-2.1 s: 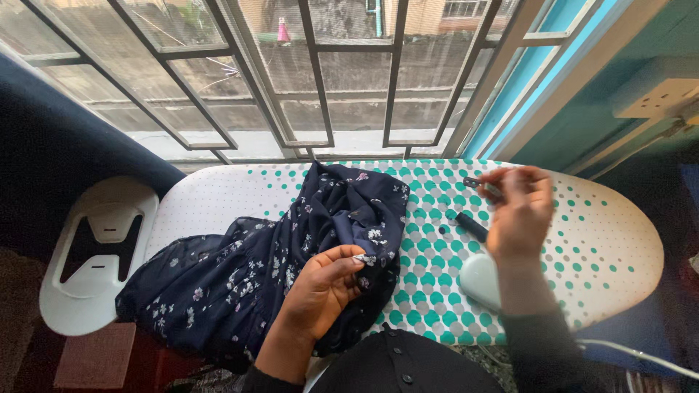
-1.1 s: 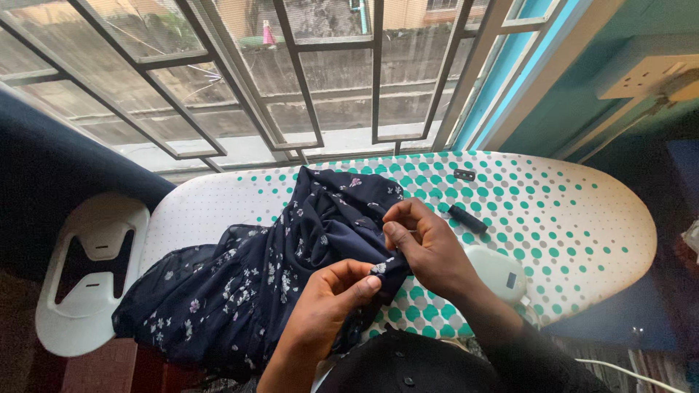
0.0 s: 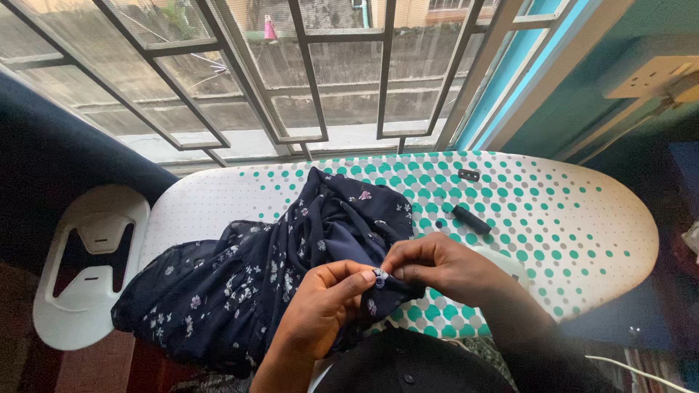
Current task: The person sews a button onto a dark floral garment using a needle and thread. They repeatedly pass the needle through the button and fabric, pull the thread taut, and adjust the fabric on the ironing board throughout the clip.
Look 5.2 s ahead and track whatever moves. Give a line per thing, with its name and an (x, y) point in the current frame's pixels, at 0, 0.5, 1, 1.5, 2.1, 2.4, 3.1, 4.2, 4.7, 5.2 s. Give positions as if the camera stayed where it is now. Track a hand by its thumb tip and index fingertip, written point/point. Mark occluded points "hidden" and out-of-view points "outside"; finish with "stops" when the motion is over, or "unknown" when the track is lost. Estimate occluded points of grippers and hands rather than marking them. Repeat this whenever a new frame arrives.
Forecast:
sewing needle with dark thread: (382, 272) (387, 268) (382, 264) (386, 264) (386, 261) (388, 261) (385, 259) (386, 255) (384, 259) hidden
small dark blue button: (380, 279) (380, 277) (382, 272) (382, 270) (382, 267) (382, 267) (381, 263) (382, 259) (381, 266) hidden
left hand: (367, 274)/(373, 279) (369, 273)/(374, 278) (371, 268)/(378, 275) (372, 266)/(379, 272) (372, 263)/(380, 267) (372, 264)/(379, 267) (372, 262)/(378, 264) (374, 268)/(371, 248) (377, 272)/(370, 248) (372, 269)/(366, 243)
right hand: (395, 278)/(382, 279) (398, 266)/(392, 267) (394, 264)/(386, 266) (397, 263)/(391, 266) (396, 262)/(390, 263) (399, 262)/(392, 264) (396, 262)/(388, 263) (398, 261)/(389, 248) (391, 268)/(385, 251) (380, 279)/(384, 272)

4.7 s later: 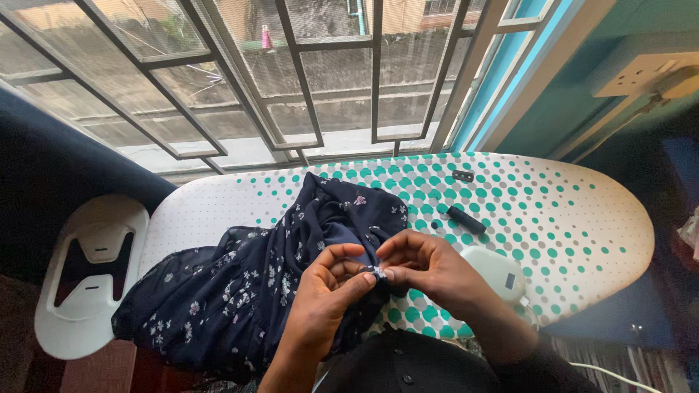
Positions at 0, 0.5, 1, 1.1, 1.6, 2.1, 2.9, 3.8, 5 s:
dark floral garment: (265, 282) (265, 283) (264, 284) (265, 283) (266, 284) (265, 284) (263, 287) (279, 272) (319, 251)
left hand: (370, 278)/(364, 253) (366, 275)/(360, 249) (373, 275)/(368, 252) (374, 274)/(370, 252) (367, 272)/(368, 252) (369, 272)/(366, 256) (368, 257)/(374, 250) (375, 229)/(381, 219) (332, 179)/(338, 163)
right hand: (384, 274)/(378, 257) (372, 286)/(376, 279) (379, 278)/(382, 271) (380, 277)/(380, 270) (373, 278)/(372, 271) (376, 276)/(376, 270) (375, 254)/(378, 249) (391, 222)/(385, 217) (341, 161)/(345, 152)

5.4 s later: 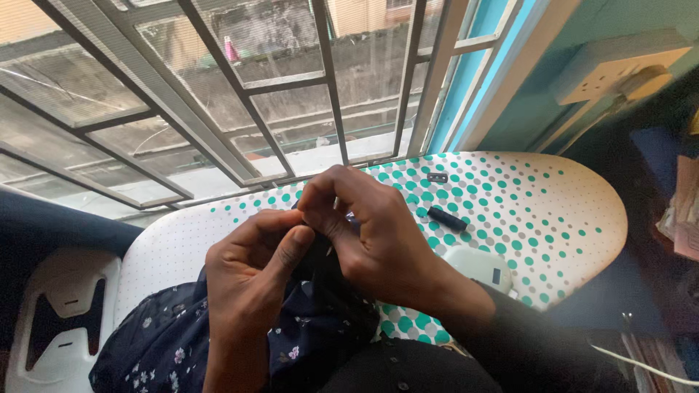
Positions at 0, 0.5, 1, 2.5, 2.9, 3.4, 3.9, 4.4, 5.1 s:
dark floral garment: (282, 311) (230, 313) (242, 316) (230, 312) (235, 311) (236, 314) (235, 313) (237, 313) (241, 310)
sewing needle with dark thread: hidden hidden hidden hidden (328, 257) (328, 262) (339, 261) (350, 256) (346, 258)
left hand: (303, 234)/(304, 219) (328, 242)/(325, 231) (343, 241)/(347, 234) (328, 258)/(327, 242) (331, 261)/(331, 248) (336, 264)/(315, 264) (348, 264)/(320, 276) (350, 263)/(321, 276) (348, 261)/(322, 269)
right hand: (305, 210)/(309, 208) (328, 230)/(329, 228) (348, 224)/(351, 226) (330, 261)/(329, 256) (340, 271)/(334, 264) (352, 280)/(333, 271) (351, 268)/(352, 262) (357, 254)/(357, 252) (353, 266)/(357, 265)

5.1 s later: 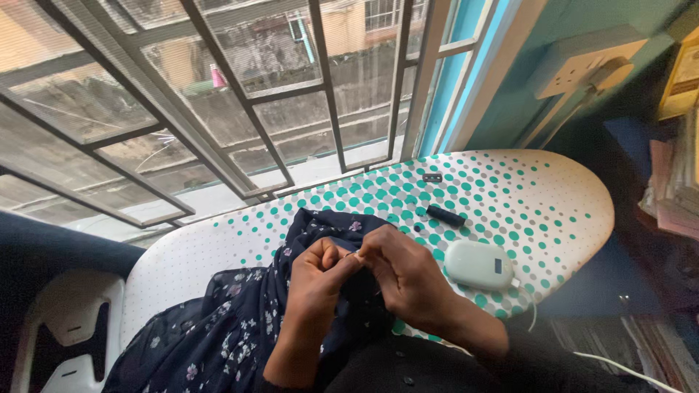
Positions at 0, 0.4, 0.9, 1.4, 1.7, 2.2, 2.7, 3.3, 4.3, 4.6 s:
sewing needle with dark thread: (357, 252) (362, 247) (358, 252) (359, 252) (366, 248) (416, 207) (539, 150) hidden hidden hidden
left hand: (357, 258)/(333, 267) (355, 254)/(337, 261) (357, 255)/(338, 264) (355, 256)/(339, 266) (349, 258)/(335, 267) (331, 252)/(321, 267) (311, 253)/(299, 262) (312, 257)/(299, 262) (364, 285)/(353, 278) (361, 284)/(352, 275)
right hand: (365, 260)/(369, 258) (369, 253)/(371, 248) (367, 261)/(367, 253) (366, 264)/(369, 259) (376, 250)/(378, 246) (431, 205)/(432, 200) (530, 160)/(528, 153) (556, 234)/(542, 233) (450, 318)/(447, 310) (439, 317)/(440, 308)

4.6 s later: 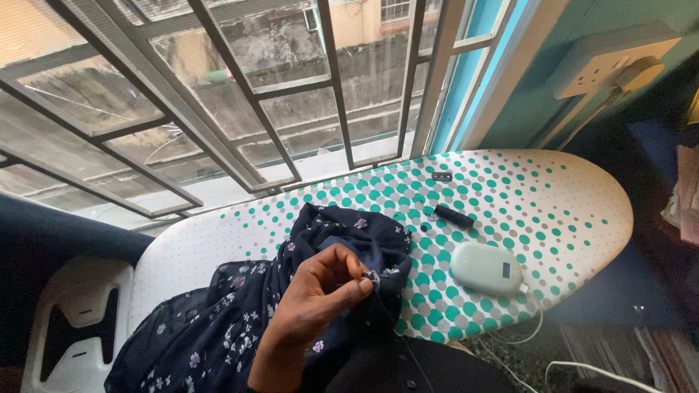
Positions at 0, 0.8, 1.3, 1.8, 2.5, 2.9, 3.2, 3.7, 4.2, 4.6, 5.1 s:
dark floral garment: (260, 308) (258, 308) (259, 306) (256, 316) (256, 321) (256, 323) (257, 323) (257, 321) stops
sewing needle with dark thread: hidden (481, 191) (595, 146) (617, 138) (407, 223) (387, 256) (388, 265) (385, 266) (380, 268) (380, 263) (375, 267)
small dark blue button: (374, 278) hidden hidden hidden (355, 272) (365, 277) (372, 281) (379, 278) stops
left hand: (365, 284)/(357, 274) (361, 275)/(365, 261) (347, 269)/(349, 263) (358, 270)/(362, 263) (348, 288)/(356, 263) (355, 295)/(362, 268) (358, 305)/(367, 274) (356, 299)/(371, 270) (340, 279)/(373, 263) (345, 275)/(376, 261) (359, 279)/(371, 263)
right hand: (443, 325)/(444, 316) (500, 189)/(488, 187) (630, 135)/(621, 128) (646, 132)/(632, 130) (419, 225)/(412, 222) (397, 260)/(392, 254) (405, 278)/(396, 266) (400, 270)/(395, 258) (388, 272)/(387, 263) (388, 272)/(388, 263) (387, 277)/(385, 269)

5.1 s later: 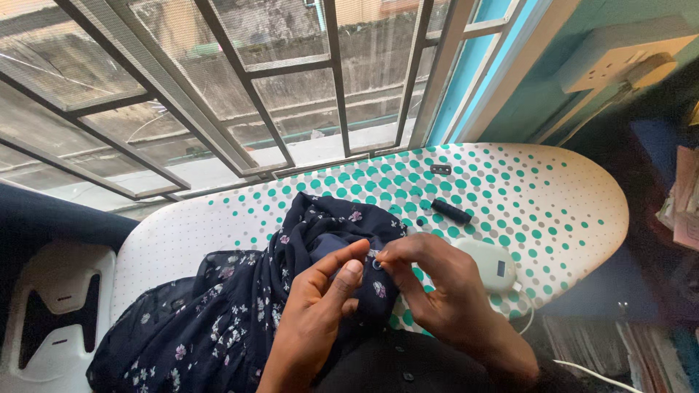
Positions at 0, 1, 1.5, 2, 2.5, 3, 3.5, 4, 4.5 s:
sewing needle with dark thread: (375, 255) (374, 257) (374, 258) hidden hidden hidden hidden hidden (431, 197)
left hand: (357, 267)/(369, 251) (358, 275)/(352, 241) (355, 275)/(343, 235) (366, 281)/(347, 229) (372, 286)/(358, 229) (373, 279)/(364, 234) (365, 265)/(357, 232) (365, 260)/(349, 242) (344, 258)/(329, 233)
right hand: (387, 267)/(386, 259) (392, 267)/(376, 237) (381, 253)/(376, 254) (375, 254)/(368, 258) (377, 246)/(373, 255) (377, 240)/(373, 249) (379, 241)/(373, 247) (375, 241)/(373, 242) (449, 186)/(444, 195)

